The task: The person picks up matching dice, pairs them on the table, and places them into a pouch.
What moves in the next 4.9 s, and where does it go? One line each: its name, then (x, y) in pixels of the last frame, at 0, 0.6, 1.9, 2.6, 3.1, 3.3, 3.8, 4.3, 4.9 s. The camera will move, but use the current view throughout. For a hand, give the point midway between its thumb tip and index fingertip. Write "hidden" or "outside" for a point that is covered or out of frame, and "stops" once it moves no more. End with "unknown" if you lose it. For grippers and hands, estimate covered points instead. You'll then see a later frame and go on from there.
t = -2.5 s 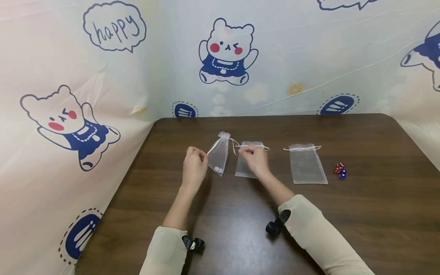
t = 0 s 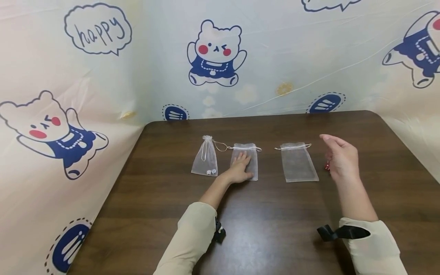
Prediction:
red die: (329, 162) (329, 162) (327, 164) (321, 158) (317, 153) (309, 153) (290, 162) (274, 177) (269, 187)
right hand: (316, 135) (351, 144) (323, 161) (313, 163) (311, 154) (304, 155) (285, 165) (268, 177) (263, 191)

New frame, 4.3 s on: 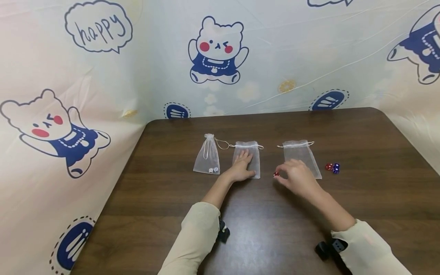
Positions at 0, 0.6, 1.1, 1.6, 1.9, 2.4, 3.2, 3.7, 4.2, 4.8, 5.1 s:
red die: (276, 175) (271, 186) (271, 189) stops
red die: (329, 167) (329, 167) (329, 167) (329, 167) hidden hidden (328, 167) (328, 166) (324, 160) (295, 162) (281, 166)
right hand: (270, 176) (266, 190) (264, 191) (283, 174) (296, 167) (319, 160) (325, 166) (323, 168) (319, 162) (291, 164) (276, 168)

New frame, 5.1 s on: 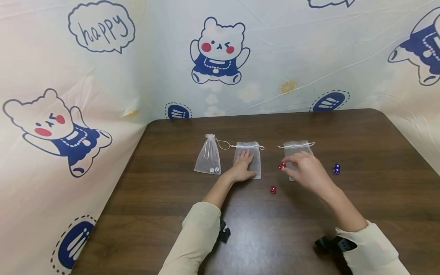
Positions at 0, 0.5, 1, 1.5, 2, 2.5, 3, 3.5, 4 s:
sheer white drawstring pouch: (250, 159) (250, 159) (250, 159) (250, 159) (250, 159) (250, 159) (249, 157) (257, 153) (274, 159)
red die: (282, 166) (267, 175) (263, 183) (262, 188) stops
right hand: (277, 168) (262, 176) (257, 184) (255, 191) (256, 191) (256, 189) (263, 180) (270, 167) (276, 157)

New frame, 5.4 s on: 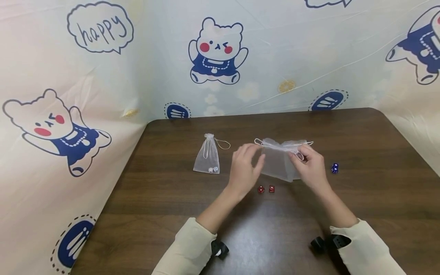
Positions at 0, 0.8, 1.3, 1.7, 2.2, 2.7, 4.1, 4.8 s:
sheer white drawstring pouch: (278, 160) (275, 166) (267, 167) stops
red die: (272, 189) (272, 189) (272, 189) (272, 189) (272, 189) (272, 188) (286, 164) (296, 146)
left hand: (259, 153) (258, 162) (250, 158) (248, 155) stops
right hand: (285, 157) (278, 163) (294, 158) (320, 154) (291, 170) (267, 188) (283, 167) (293, 148)

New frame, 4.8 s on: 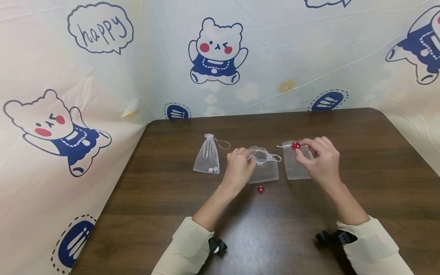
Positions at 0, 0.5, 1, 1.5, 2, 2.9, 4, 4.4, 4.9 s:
sheer white drawstring pouch: (264, 166) (266, 167) (266, 169) (266, 168) (259, 160) stops
red die: (296, 146) (279, 145) (268, 151) (266, 157) (261, 172) (254, 170) stops
red die: (261, 189) (261, 189) (261, 189) (261, 189) (261, 189) (260, 190) (263, 183) (275, 163) (279, 151)
right hand: (293, 147) (278, 145) (265, 151) (263, 155) (265, 157) (256, 188) (259, 185) (269, 165) (274, 152)

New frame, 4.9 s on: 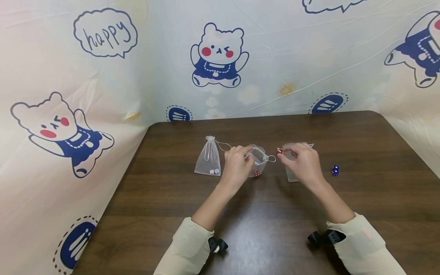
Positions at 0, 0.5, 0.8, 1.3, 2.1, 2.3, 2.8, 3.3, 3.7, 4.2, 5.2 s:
sheer white drawstring pouch: (257, 161) (257, 161) (258, 161) (258, 161) (258, 162) (258, 161) (259, 160) (259, 160) (260, 160) (263, 159) (266, 157)
red die: (256, 173) (257, 174) (257, 174) (256, 174) (257, 173) (257, 173) (259, 172) (258, 172) (257, 172) (264, 169) (274, 165)
red die: (280, 152) (278, 146) (275, 146) (269, 148) (263, 153) (255, 172) (256, 173) (255, 173) (254, 174) (261, 172) (270, 168)
right hand: (274, 154) (272, 149) (270, 148) (264, 150) (258, 154) (259, 153) (266, 150) (269, 154) (265, 159) (273, 157) (288, 147)

